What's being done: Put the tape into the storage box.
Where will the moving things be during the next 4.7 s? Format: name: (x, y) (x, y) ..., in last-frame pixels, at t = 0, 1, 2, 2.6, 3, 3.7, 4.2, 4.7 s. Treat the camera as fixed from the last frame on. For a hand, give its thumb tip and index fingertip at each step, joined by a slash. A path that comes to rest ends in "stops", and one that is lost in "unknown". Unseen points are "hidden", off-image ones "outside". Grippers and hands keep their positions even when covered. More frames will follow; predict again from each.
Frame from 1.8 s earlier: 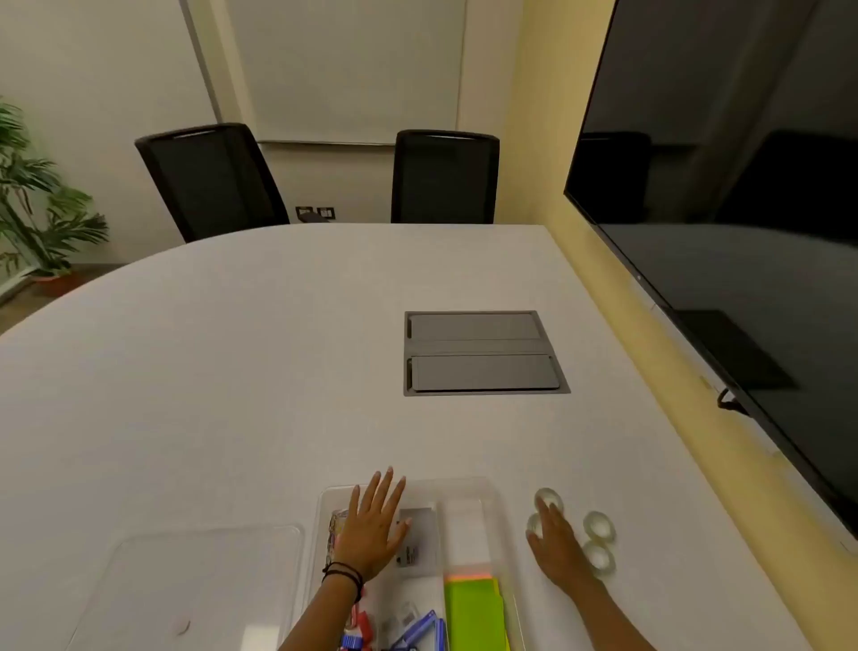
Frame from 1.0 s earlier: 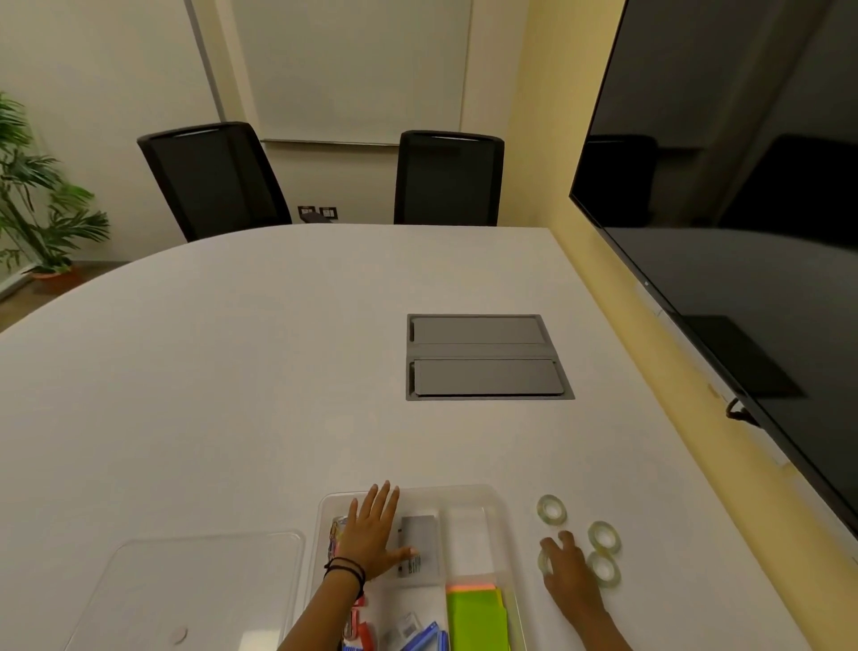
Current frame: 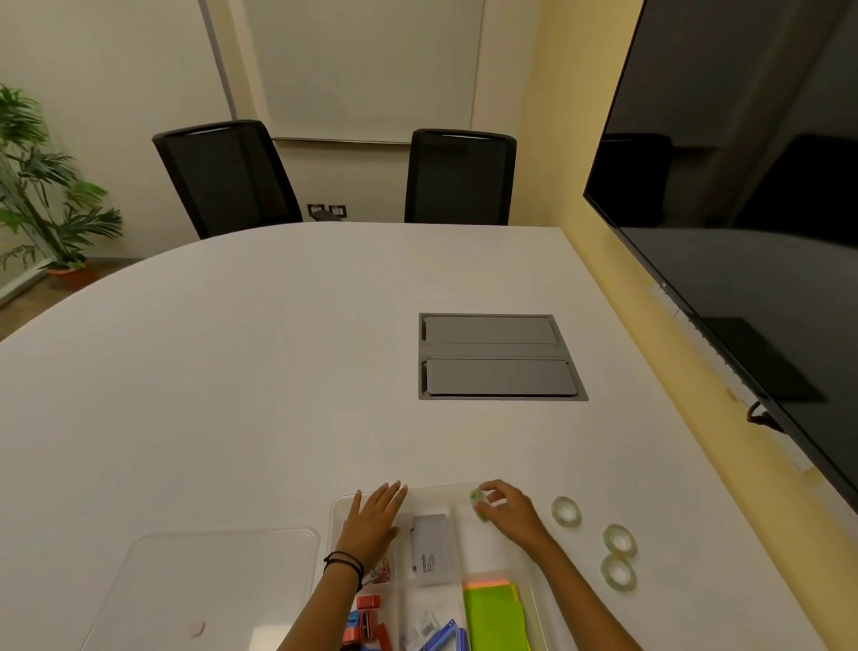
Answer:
clear tape roll: (480, 503) (473, 530) stops
clear tape roll: (566, 511) (566, 511) (566, 550) (479, 500) (482, 519) stops
clear tape roll: (618, 572) (618, 572) (618, 572) (618, 572) (618, 572) (613, 572) (609, 572) (562, 572)
right hand: (474, 502)/(479, 490) (519, 495)/(504, 486) (578, 615)/(570, 562) (484, 530)/(473, 498) (496, 573)/(480, 536) (597, 539)/(583, 513) (602, 591)/(608, 558) (561, 580)/(560, 544)

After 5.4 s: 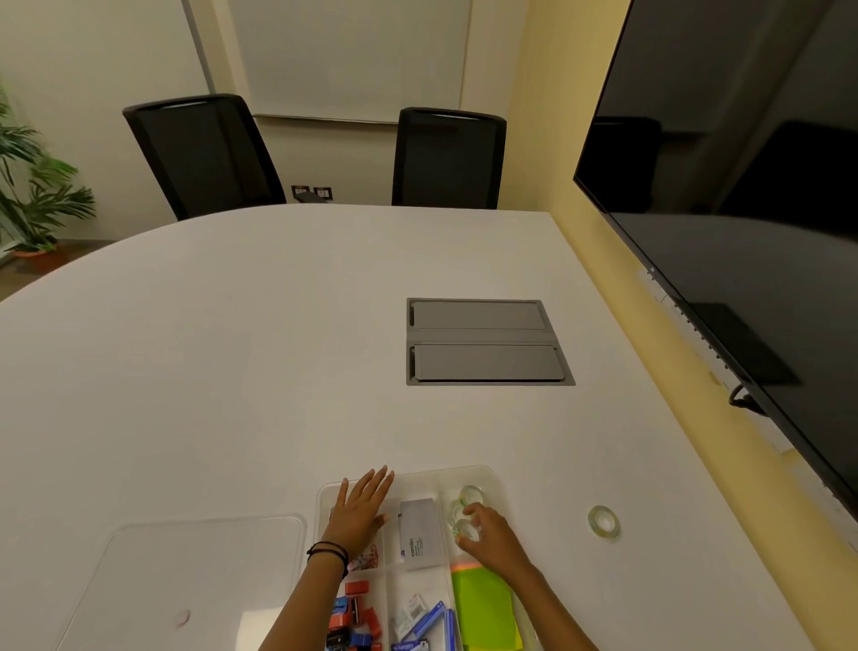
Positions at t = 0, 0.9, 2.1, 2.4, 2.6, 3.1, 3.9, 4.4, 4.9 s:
clear tape roll: (603, 522) hidden (589, 534) (575, 532) (571, 529) (564, 540) (526, 557) (491, 504) (482, 533)
right hand: (456, 537)/(463, 512) (584, 511)/(574, 499) (586, 559)/(575, 537) (579, 551)/(558, 526) (583, 545)/(551, 516) (572, 547)/(557, 517) (511, 572)/(513, 539) (481, 518)/(484, 489) (486, 519)/(474, 507)

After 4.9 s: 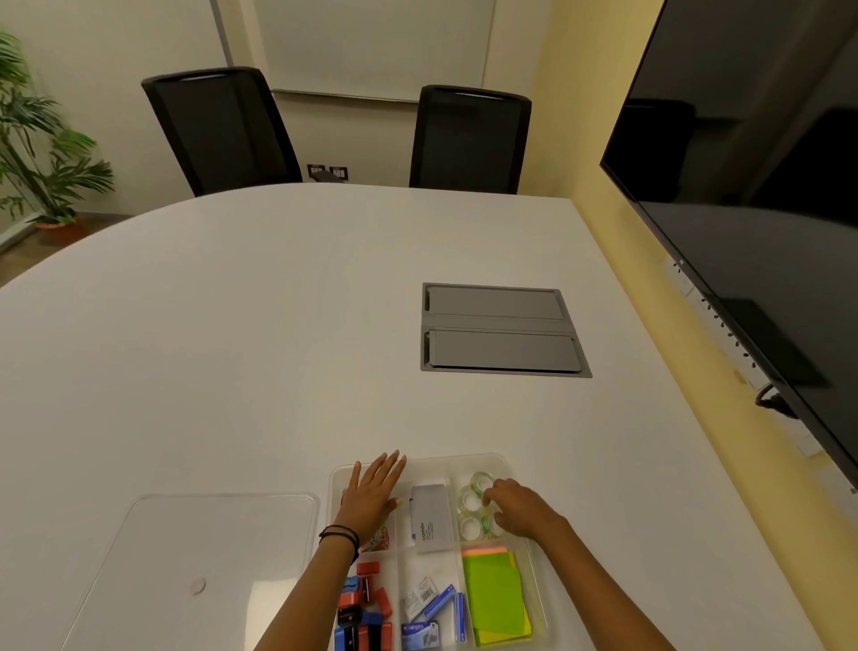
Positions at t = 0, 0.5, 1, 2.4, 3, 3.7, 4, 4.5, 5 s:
right hand: (498, 508)/(486, 495) (483, 479)/(475, 468) (477, 489)/(469, 470) (485, 496)/(460, 477) (476, 499)/(458, 475) (464, 501)/(460, 482) (473, 495)/(462, 476) (473, 495)/(464, 472) (475, 502)/(483, 470)

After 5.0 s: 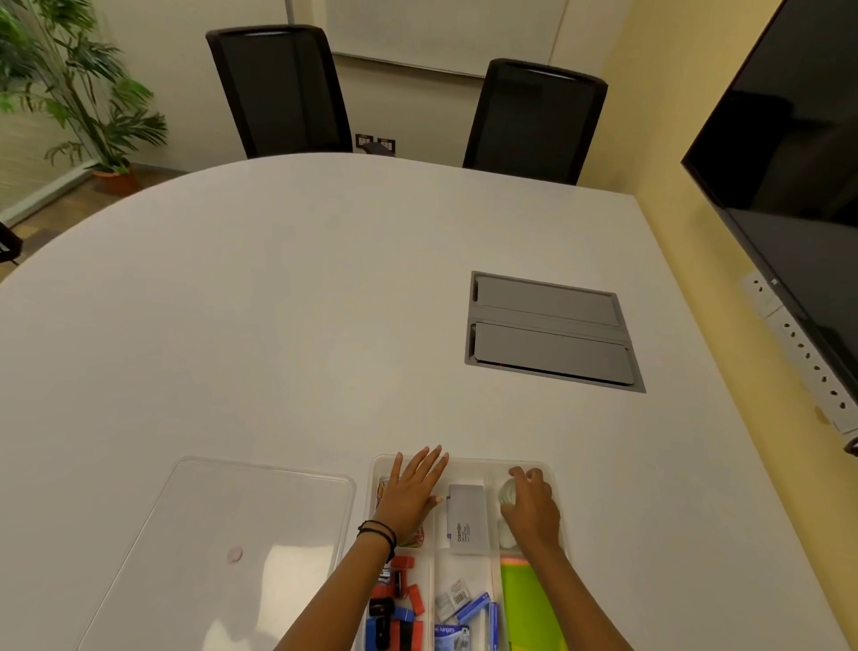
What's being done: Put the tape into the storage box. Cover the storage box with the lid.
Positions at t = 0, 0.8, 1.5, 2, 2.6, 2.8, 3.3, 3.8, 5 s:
left hand: (436, 488)/(441, 448) (427, 482)/(429, 442) (426, 482)/(429, 443) (426, 483)/(429, 444) (426, 482)/(429, 443) (426, 482)/(429, 443) (426, 481)/(429, 442) (423, 480)/(428, 438) (106, 576)/(107, 555)
right hand: (503, 499)/(512, 467) (505, 522)/(497, 494) (508, 512)/(511, 511) (510, 514)/(511, 510) (518, 507)/(516, 512) (517, 508)/(515, 511) (515, 513)/(515, 516) (464, 509)/(458, 487) (289, 585)/(295, 557)

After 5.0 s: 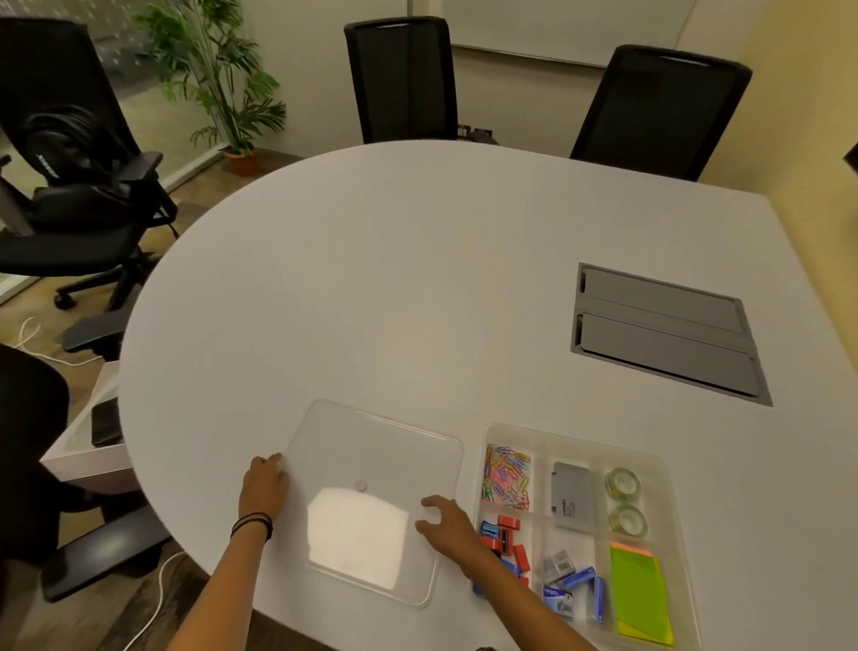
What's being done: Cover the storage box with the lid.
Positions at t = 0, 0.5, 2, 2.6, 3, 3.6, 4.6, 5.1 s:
clear plastic lid with red dot: (363, 489) (354, 488) (593, 413) (652, 481) (601, 521) (578, 530) (578, 519) (577, 518)
left hand: (276, 473)/(275, 458) (259, 457)/(270, 460) (446, 377)/(465, 356) (508, 425)/(527, 429) (488, 472)/(489, 471) (476, 489)/(477, 510) (487, 472)/(488, 472) (487, 474)/(491, 465)
right hand: (419, 520)/(422, 499) (436, 513)/(427, 499) (728, 451)/(749, 442) (822, 478)/(818, 500) (729, 520)/(726, 536) (690, 531)/(689, 542) (683, 536)/(679, 548) (678, 541)/(666, 545)

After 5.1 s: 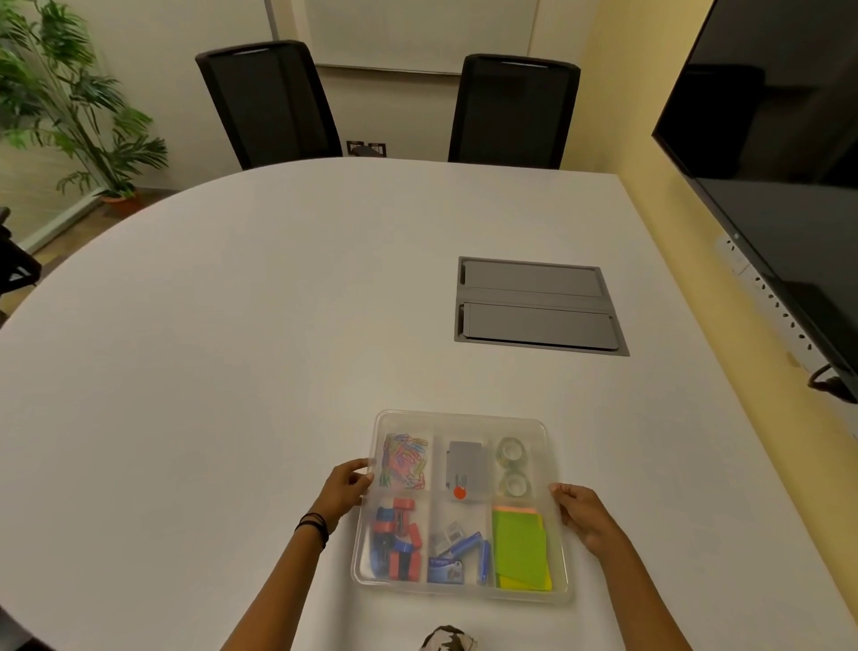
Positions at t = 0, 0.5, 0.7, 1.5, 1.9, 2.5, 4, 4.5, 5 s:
left hand: (370, 474)/(376, 464) (371, 478)/(376, 462) (375, 465)/(368, 444) (455, 441)/(452, 414) (454, 446)/(452, 415) (431, 434)/(420, 405) (405, 495)/(393, 461) (430, 517)/(423, 475) (452, 582)/(458, 516)
right hand: (552, 493)/(543, 499) (551, 489)/(544, 492) (549, 467)/(552, 469) (469, 444)/(465, 413) (471, 446)/(464, 414) (508, 446)/(503, 416) (511, 521)/(520, 490) (498, 535)/(508, 505) (503, 535)/(509, 504)

